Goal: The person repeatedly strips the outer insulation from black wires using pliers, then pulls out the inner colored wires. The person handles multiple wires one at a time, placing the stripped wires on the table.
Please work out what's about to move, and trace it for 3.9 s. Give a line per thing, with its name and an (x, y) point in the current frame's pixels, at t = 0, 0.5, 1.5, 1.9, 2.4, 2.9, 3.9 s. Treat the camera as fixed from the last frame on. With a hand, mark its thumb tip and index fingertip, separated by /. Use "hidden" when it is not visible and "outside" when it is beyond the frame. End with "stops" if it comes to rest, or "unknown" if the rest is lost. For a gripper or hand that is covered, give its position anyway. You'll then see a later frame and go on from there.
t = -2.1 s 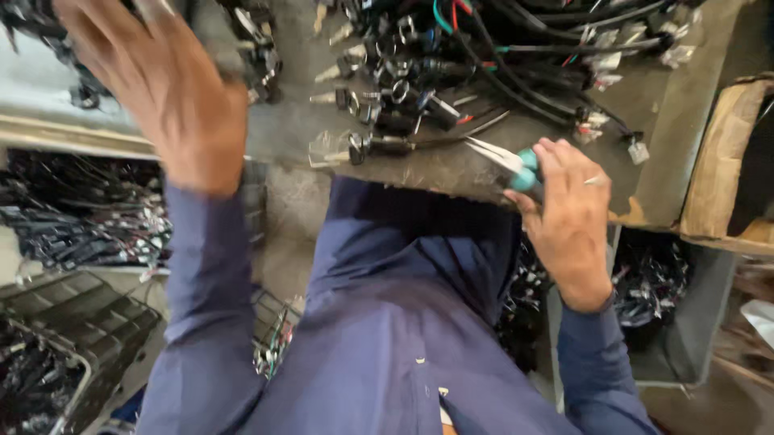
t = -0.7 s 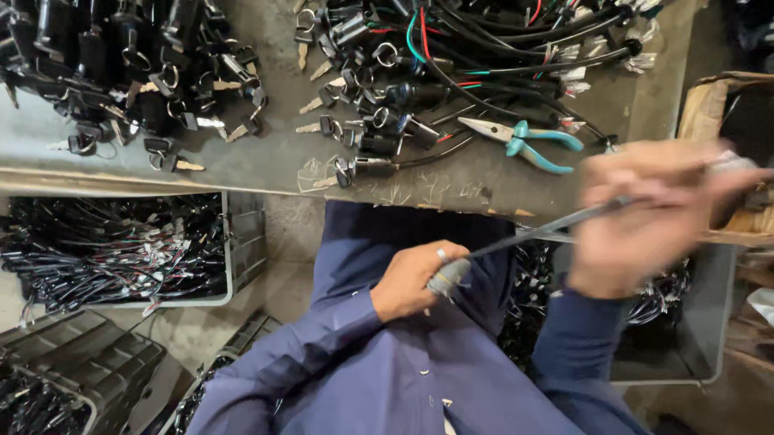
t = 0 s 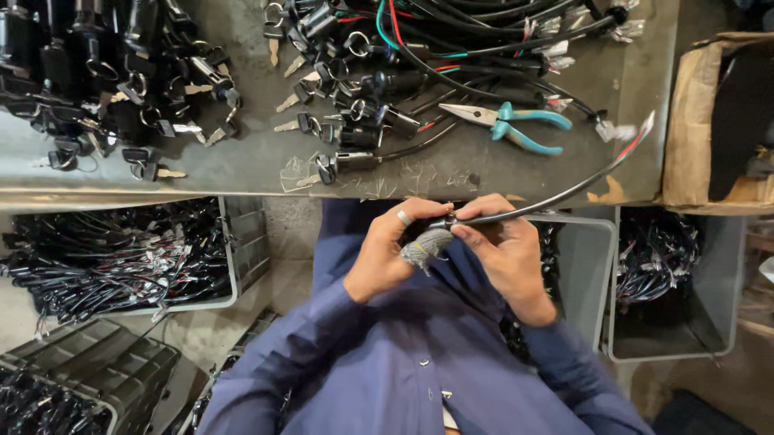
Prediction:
teal-handled needle-nose pliers: (503, 121) (503, 121) (503, 121) (509, 144) (474, 248) (477, 236) (454, 243)
key switch with black cable: (472, 220) (468, 219) (482, 235) (442, 192) (455, 231) (433, 213) (417, 207)
left hand: (441, 244)/(446, 209) (450, 243)/(447, 208) (466, 234)/(471, 208) (433, 198)/(434, 168) (443, 230)/(459, 208) (430, 246)/(433, 209) (401, 244)/(402, 207)
right hand: (459, 230)/(464, 219) (455, 216)/(457, 212) (459, 240)/(459, 223) (504, 166)/(538, 145) (481, 266)/(474, 233) (491, 256)/(474, 217) (456, 260)/(459, 238)

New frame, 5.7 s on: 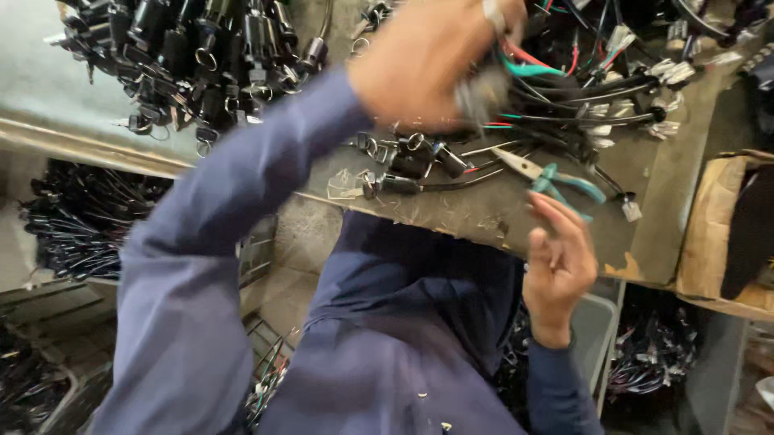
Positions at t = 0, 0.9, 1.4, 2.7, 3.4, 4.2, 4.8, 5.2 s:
teal-handled needle-nose pliers: (544, 179) (544, 179) (544, 179) (544, 179) (544, 179) (544, 179) (544, 179) (549, 265)
key switch with black cable: hidden (493, 263) (485, 256) (478, 257) (474, 267) (461, 241) (479, 241) (459, 226)
right hand: (545, 210)/(546, 178) (744, 150)/(694, 161) (657, 176)/(629, 194) (477, 255)/(471, 242) (479, 272)/(487, 264) (452, 282)/(456, 246) (501, 235)/(524, 209) (519, 276)/(532, 259)

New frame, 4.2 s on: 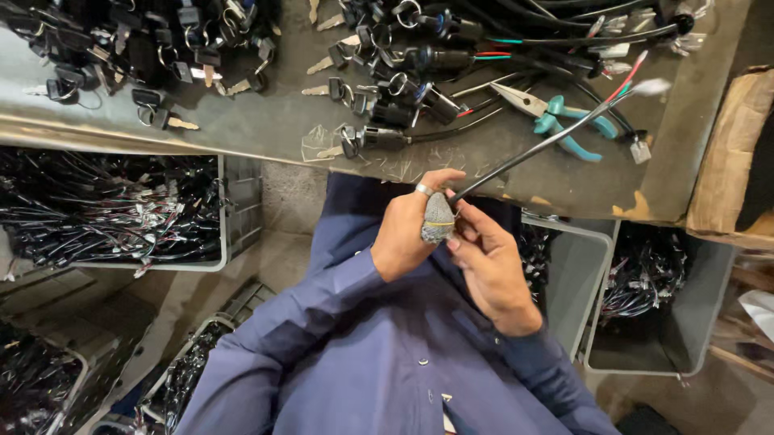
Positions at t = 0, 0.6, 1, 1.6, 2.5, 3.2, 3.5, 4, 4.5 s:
teal-handled needle-nose pliers: (548, 115) (548, 115) (554, 217) (502, 242) (476, 229) (457, 244) (495, 235) (522, 174) (541, 152)
key switch with black cable: (457, 197) (478, 198) (455, 182) (466, 236) (439, 200) (435, 208) (389, 178) hidden hidden
key switch with black cable: (392, 114) (392, 114) (392, 114) (392, 114) (392, 114) (392, 114) (392, 114) (426, 99) (508, 198)
left hand: (454, 213)/(457, 174) (474, 199)/(473, 179) (442, 189)/(448, 180) (463, 251)/(472, 214) (427, 230)/(429, 204) (425, 239)/(429, 207) (382, 223)/(380, 177) (441, 116)/(473, 85) (489, 230)/(503, 208)
right hand: (450, 242)/(452, 202) (503, 191)/(530, 159) (523, 230)/(536, 210) (505, 246)/(493, 213) (484, 243)/(480, 220) (457, 250)/(458, 229) (482, 238)/(485, 220) (536, 194)/(552, 154) (655, 46)/(637, 40)

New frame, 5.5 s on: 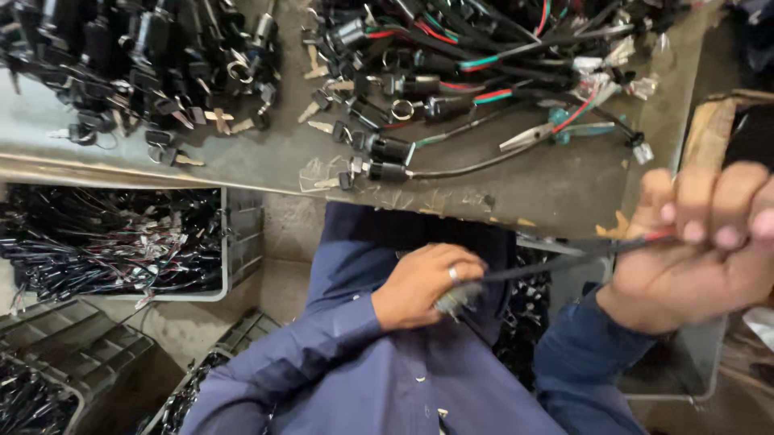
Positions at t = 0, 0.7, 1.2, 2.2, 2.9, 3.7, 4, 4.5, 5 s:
teal-handled needle-nose pliers: (556, 129) (556, 129) (556, 129) (556, 129) (556, 129) (676, 193) (497, 260) (639, 148) (468, 263)
key switch with black cable: (502, 275) (474, 247) (475, 251) (466, 239) (427, 197) (425, 179) (433, 199) (402, 170) (442, 260)
left hand: (469, 292)/(483, 273) (460, 268)/(466, 241) (451, 273)/(468, 243) (466, 260)/(467, 227) (425, 206)/(417, 191) (418, 183)/(422, 179) (423, 199)/(428, 188) (388, 174)/(400, 166) (441, 264)/(449, 233)
right hand: (672, 213)/(636, 226) (500, 250)/(496, 235) (473, 256)/(478, 250) (467, 271)/(467, 247) (566, 151)/(587, 123) (696, 206)/(674, 188) (482, 263)/(488, 234) (592, 144)/(616, 133) (479, 270)/(473, 241)

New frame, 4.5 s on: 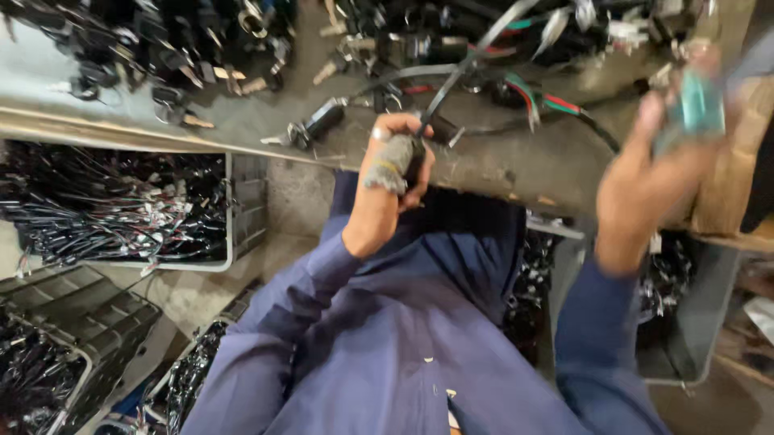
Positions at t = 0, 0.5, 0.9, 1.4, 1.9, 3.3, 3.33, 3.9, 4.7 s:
teal-handled needle-nose pliers: (698, 106) (487, 233) (508, 228) (487, 231) (479, 241) (535, 162) (537, 160) (514, 253) (489, 248)
key switch with black cable: (421, 133) (458, 228) (456, 210) (455, 211) (454, 202) hidden hidden hidden hidden
key switch with black cable: (324, 121) (324, 121) (324, 121) (324, 121) (324, 121) (347, 92) (348, 93) (461, 196) (475, 235)
left hand: (407, 135)/(420, 127) (459, 232)/(468, 200) (452, 243)/(461, 202) (454, 233)/(452, 220) (436, 220)/(437, 200) (332, 122)/(329, 71) (338, 123)/(338, 74) (464, 216)/(473, 171) (468, 258)/(484, 222)
right hand: (633, 108)/(660, 95) (493, 241)/(491, 211) (514, 250)/(502, 205) (508, 257)/(491, 221) (484, 251)/(486, 233) (536, 177)/(564, 141) (539, 176)/(566, 140) (499, 270)/(505, 245) (474, 251)/(471, 236)

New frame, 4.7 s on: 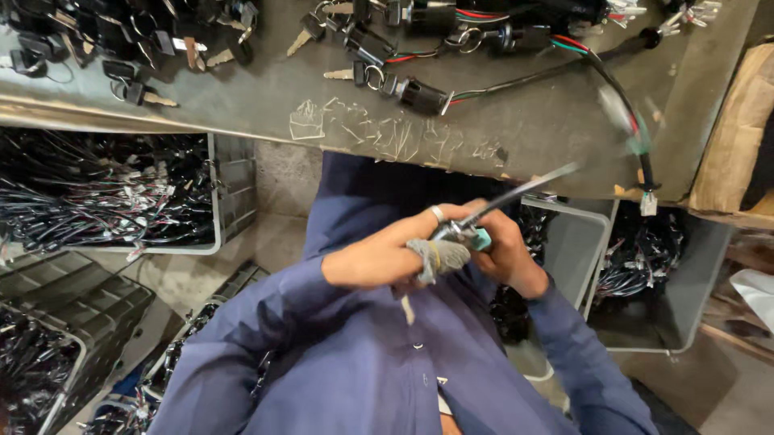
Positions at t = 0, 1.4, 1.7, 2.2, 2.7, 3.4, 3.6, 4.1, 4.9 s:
teal-handled needle-nose pliers: (479, 237) (530, 143) (557, 107) stops
key switch with black cable: (528, 39) (567, 50) (578, 194) (548, 262) (485, 203) (490, 210) (473, 185) (459, 179) (462, 174)
left hand: (455, 251)/(472, 213) (544, 54)/(559, 32) (522, 210)/(548, 187) (494, 269)/(511, 249) (461, 218)/(470, 196) (454, 232)/(481, 198) (464, 205)/(464, 171) (453, 202)/(462, 157) (463, 187)/(467, 142)
right hand: (464, 240)/(460, 224) (545, 166)/(552, 133) (732, 136)/(666, 108) (755, 210)/(698, 229) (564, 188)/(529, 178) (472, 212)/(502, 161) (490, 210)/(504, 183) (445, 233)/(451, 192) (548, 143)/(586, 124)

